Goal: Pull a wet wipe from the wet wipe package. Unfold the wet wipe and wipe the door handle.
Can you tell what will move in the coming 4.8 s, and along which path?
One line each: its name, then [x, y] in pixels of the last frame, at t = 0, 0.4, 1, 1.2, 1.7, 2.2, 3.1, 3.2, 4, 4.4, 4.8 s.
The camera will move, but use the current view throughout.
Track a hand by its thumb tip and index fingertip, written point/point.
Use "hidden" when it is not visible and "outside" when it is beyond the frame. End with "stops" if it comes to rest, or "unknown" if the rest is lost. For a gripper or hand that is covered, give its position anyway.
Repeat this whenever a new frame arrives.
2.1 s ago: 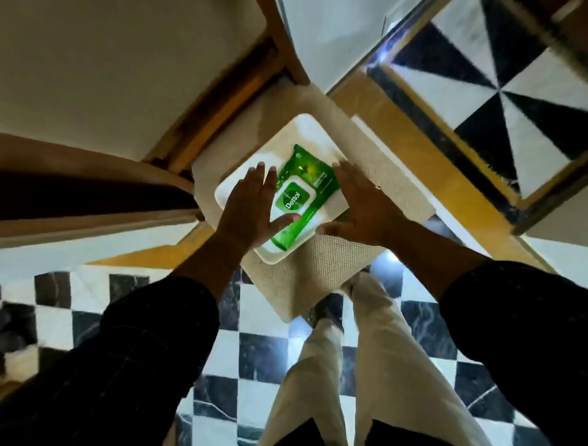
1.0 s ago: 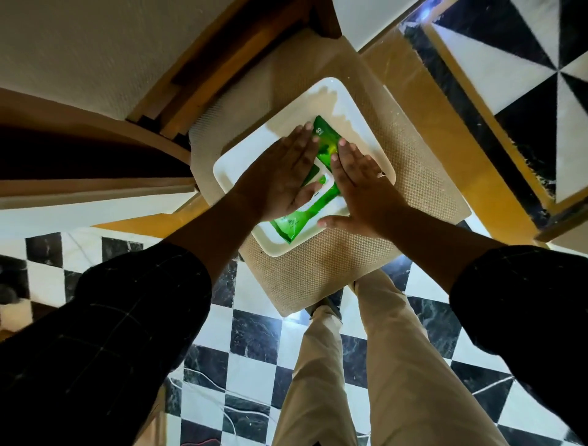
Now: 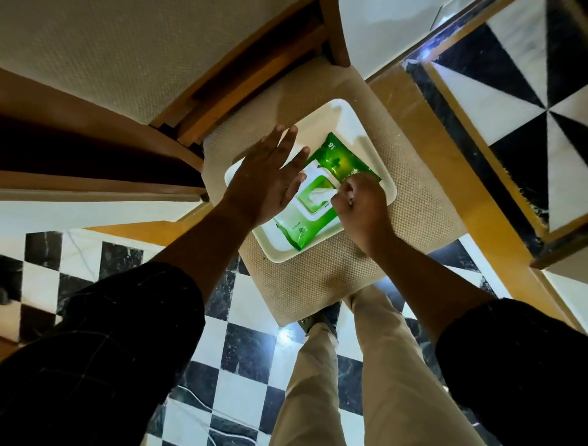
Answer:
white wet wipe: [324, 195] [385, 158] [381, 189] [368, 204] hidden hidden hidden hidden hidden hidden hidden
green Dettol wet wipe package: [315, 190] [320, 190] [324, 179] [321, 187] [321, 187] [321, 187] hidden hidden hidden hidden hidden
left hand: [301, 174]/[302, 147] [312, 183]/[315, 157] [337, 195]/[331, 192] [350, 190]/[360, 196] unknown
right hand: [340, 195]/[346, 199] [403, 171]/[400, 172] [397, 203]/[399, 209] [391, 223]/[390, 229] unknown

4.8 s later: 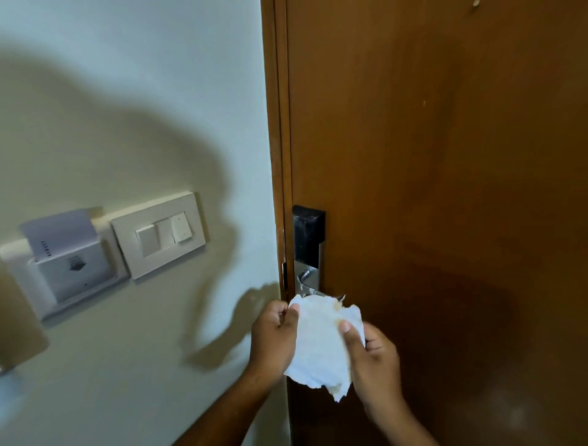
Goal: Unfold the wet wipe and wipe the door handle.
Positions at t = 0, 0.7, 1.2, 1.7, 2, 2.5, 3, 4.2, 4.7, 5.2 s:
white wet wipe: [322, 344] [318, 296] [305, 295] [294, 287] [295, 276] [300, 290] [294, 276] [352, 278] [298, 277] [305, 290]
left hand: [293, 304]/[295, 319] [300, 271]/[299, 273] [297, 269]/[296, 270] [340, 212]/[320, 168] [359, 189]/[333, 140] stops
right hand: [341, 322]/[336, 325] [340, 285]/[351, 297] [308, 288]/[313, 289] [297, 294]/[307, 293] [300, 277]/[302, 282] [300, 289]/[310, 287] [293, 273]/[303, 283] [351, 260]/[348, 269] [300, 281]/[304, 284] [305, 293]/[315, 296]

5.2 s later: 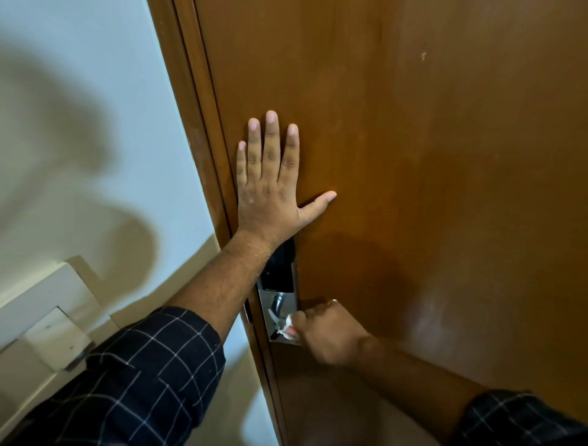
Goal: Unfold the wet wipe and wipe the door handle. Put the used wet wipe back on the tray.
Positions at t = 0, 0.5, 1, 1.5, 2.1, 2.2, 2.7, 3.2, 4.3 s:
white wet wipe: [288, 326] [324, 312] [267, 333] [307, 332] [349, 307] [381, 309] [387, 379] [349, 318] hidden
left hand: [330, 184]/[286, 124] [331, 183]/[287, 122] [333, 184]/[288, 124] [332, 185]/[287, 123] [332, 190]/[291, 126] [331, 189]/[290, 125] [339, 313]/[321, 269] outside unknown
right hand: [290, 332]/[301, 329] [342, 314]/[343, 313] [274, 341]/[280, 321] [317, 347]/[309, 320] [353, 309]/[347, 308] [376, 296]/[373, 299] [408, 377]/[385, 369] [367, 338]/[358, 327] unknown

